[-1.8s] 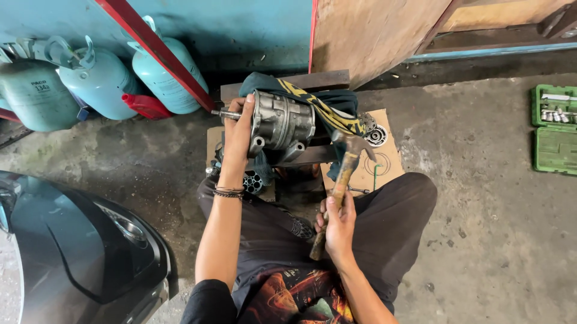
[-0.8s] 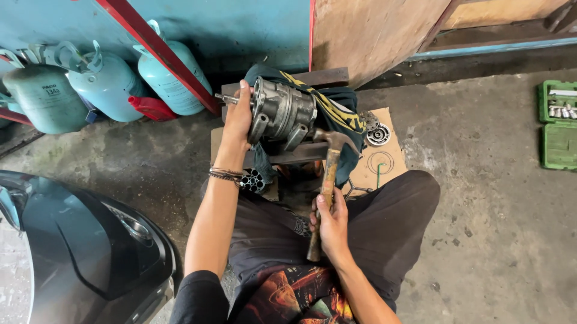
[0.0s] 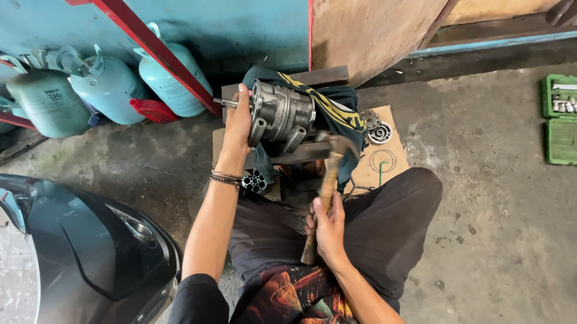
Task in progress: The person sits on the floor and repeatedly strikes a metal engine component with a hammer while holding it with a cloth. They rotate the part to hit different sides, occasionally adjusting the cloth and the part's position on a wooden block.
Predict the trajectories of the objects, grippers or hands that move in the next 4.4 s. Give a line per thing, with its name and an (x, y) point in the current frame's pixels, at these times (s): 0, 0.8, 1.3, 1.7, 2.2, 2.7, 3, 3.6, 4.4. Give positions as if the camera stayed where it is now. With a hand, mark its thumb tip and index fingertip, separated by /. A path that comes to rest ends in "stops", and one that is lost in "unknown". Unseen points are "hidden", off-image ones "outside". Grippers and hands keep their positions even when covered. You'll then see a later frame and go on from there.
claw hammer with wooden handle: (326, 189) (350, 182) (382, 172) (378, 125) (342, 95) (327, 98) (346, 107) (364, 158) (353, 160)
metal compressor body with shaft: (280, 114) (310, 114) (316, 110) (310, 111) (309, 110) (297, 123) (294, 125) stops
left hand: (243, 83)/(254, 92) (311, 94)/(300, 93) (321, 96)/(308, 89) (314, 128)/(300, 93) (303, 115)/(284, 79) (288, 131)/(275, 87) (267, 118)/(273, 90) (268, 122)/(270, 91) (267, 123)/(269, 93)
right hand: (317, 198)/(321, 189) (344, 193)/(343, 183) (380, 189)/(378, 183) (370, 143)/(376, 145) (322, 111)/(339, 116) (313, 123)/(330, 119) (347, 125)/(352, 124) (373, 175)/(378, 159) (368, 177)/(371, 164)

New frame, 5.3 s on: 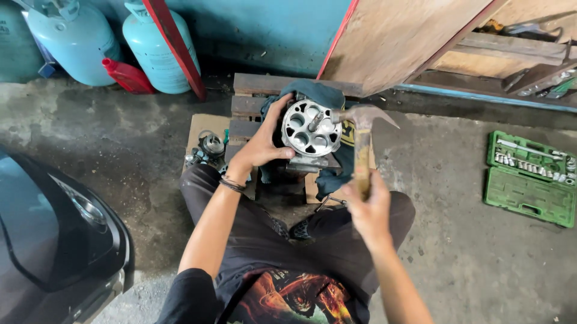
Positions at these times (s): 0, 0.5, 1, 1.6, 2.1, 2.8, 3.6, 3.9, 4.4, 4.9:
claw hammer with wooden handle: (362, 157) (362, 120) (354, 92) (342, 72) (368, 78) (353, 81) (346, 88) (350, 87) (371, 100) (371, 92)
metal compressor body with shaft: (311, 131) (317, 127) (318, 121) (320, 123) (323, 120) (323, 120) (323, 123) (325, 124) (322, 121) (317, 118)
left hand: (297, 159)/(291, 94) (310, 159)/(288, 103) (313, 160)/(279, 109) (295, 152)/(282, 125) (274, 101)/(275, 75) (272, 98)/(283, 84) (289, 125)/(293, 91) (303, 145)/(295, 96) (309, 165)/(298, 95) (304, 138)/(297, 111)
right hand: (344, 184)/(352, 177) (335, 138)/(349, 139) (340, 114)/(350, 109) (343, 106)/(351, 92) (371, 109)/(384, 93) (369, 104)/(371, 86) (366, 104)/(366, 91) (367, 104)/(366, 91) (355, 131)/(363, 125) (345, 110)/(353, 114)

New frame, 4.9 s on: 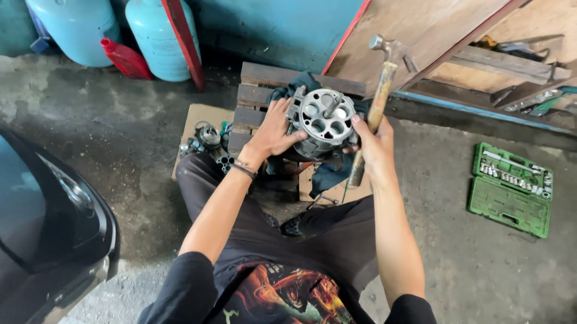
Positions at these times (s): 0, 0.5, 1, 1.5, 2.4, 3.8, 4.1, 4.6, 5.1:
claw hammer with wooden handle: (379, 102) (375, 87) (394, 87) (389, 150) (373, 158) (375, 164) (364, 170) (366, 168) (374, 183)
left hand: (313, 141)/(305, 114) (318, 103)/(304, 111) (315, 110)/(303, 101) (319, 125)/(301, 93) (314, 145)/(301, 97) (311, 149)/(300, 104) (309, 149)/(300, 107) (309, 151)/(296, 106) (313, 161)/(285, 97)
right hand: (353, 117)/(360, 121) (356, 91)/(361, 98) (386, 99)/(381, 105) (386, 178)/(398, 166) (385, 182)/(387, 172) (379, 192)/(388, 176) (370, 196)/(379, 180) (370, 196)/(375, 180) (394, 203)/(385, 206)

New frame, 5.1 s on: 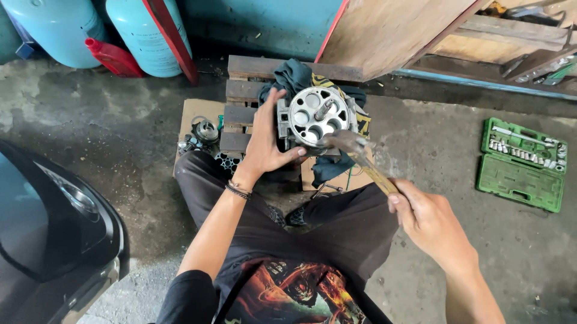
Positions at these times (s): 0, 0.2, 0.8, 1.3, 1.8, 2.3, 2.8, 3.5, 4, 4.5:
claw hammer with wooden handle: (374, 173) (382, 168) (382, 176) (383, 177) (391, 176) (407, 175) (404, 184) (396, 186) (383, 188) (381, 172)
metal compressor body with shaft: (316, 119) (315, 118) (317, 121) (316, 122) (315, 121) (318, 120) (318, 120) (318, 120) (326, 113) (326, 114)
dark teal cloth with yellow print: (298, 80) (298, 80) (298, 80) (298, 80) (298, 80) (298, 80) (298, 80) (302, 119) (327, 122) (333, 127)
left hand: (308, 153)/(274, 87) (283, 131)/(258, 89) (294, 154)/(279, 110) (295, 160)/(279, 111) (300, 163)/(274, 100) (319, 121)/(316, 59) (279, 159)/(254, 130) (317, 166)/(306, 115) (336, 140)/(335, 124) (327, 141)/(326, 131)
right hand: (396, 194)/(386, 196) (399, 191)/(391, 190) (396, 202)/(396, 187) (395, 198)/(396, 200) (398, 192)/(395, 201) (420, 200)/(419, 200) (405, 199)/(395, 198) (397, 199)/(386, 197) (386, 206)/(374, 201) (397, 198)/(401, 192)

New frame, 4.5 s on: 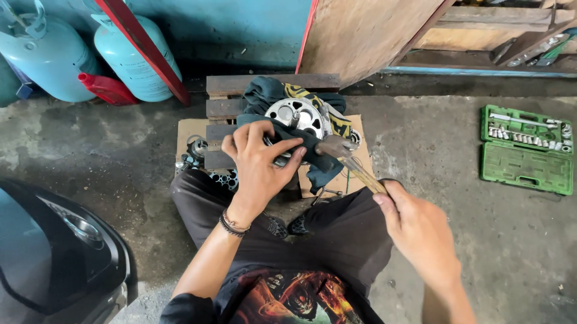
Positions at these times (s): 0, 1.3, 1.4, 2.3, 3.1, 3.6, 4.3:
claw hammer with wooden handle: (362, 175) (353, 167) (376, 166) (406, 173) (396, 169) (389, 162) (350, 117)
metal compressor body with shaft: (296, 124) (295, 127) (294, 123) (291, 136) stops
dark teal cloth with yellow print: (298, 138) (288, 141) (296, 143) (284, 119) (302, 102) (314, 103) (293, 100)
left hand: (303, 150)/(300, 140) (303, 155)/(303, 141) (303, 155)/(303, 142) (263, 111)/(269, 111) (287, 98)/(290, 92) (303, 109)/(306, 105) (288, 106)/(292, 92)
right hand: (380, 199)/(385, 192) (376, 190)/(385, 193) (381, 189)/(390, 195) (409, 186)/(396, 192) (397, 182)/(388, 188) (392, 172)/(379, 182) (361, 136)/(371, 146)

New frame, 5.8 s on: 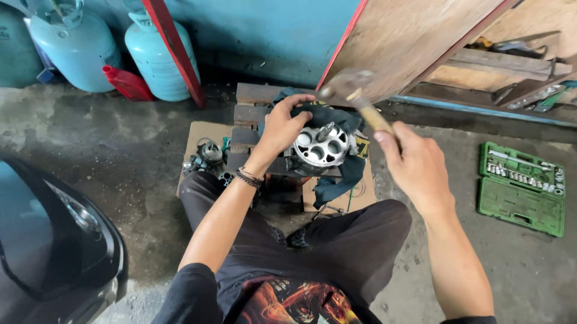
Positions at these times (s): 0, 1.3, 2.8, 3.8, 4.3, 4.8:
claw hammer with wooden handle: (371, 115) (334, 153) (331, 145) (389, 192) (380, 213) (367, 219)
metal compressor body with shaft: (320, 146) (319, 147) (316, 146) (324, 148) (320, 138) (320, 132)
dark teal cloth with yellow print: (320, 117) (297, 109) (291, 120) (349, 159) stops
left hand: (307, 116)/(312, 99) (285, 135)/(289, 117) (274, 144)/(281, 142) (333, 140)/(327, 120) (339, 117)/(319, 107) (333, 96)/(308, 104)
right hand: (377, 136)/(393, 148) (344, 174)/(355, 183) (341, 166)/(354, 172) (388, 204)/(374, 211) (379, 221)/(366, 228) (366, 228)/(356, 233)

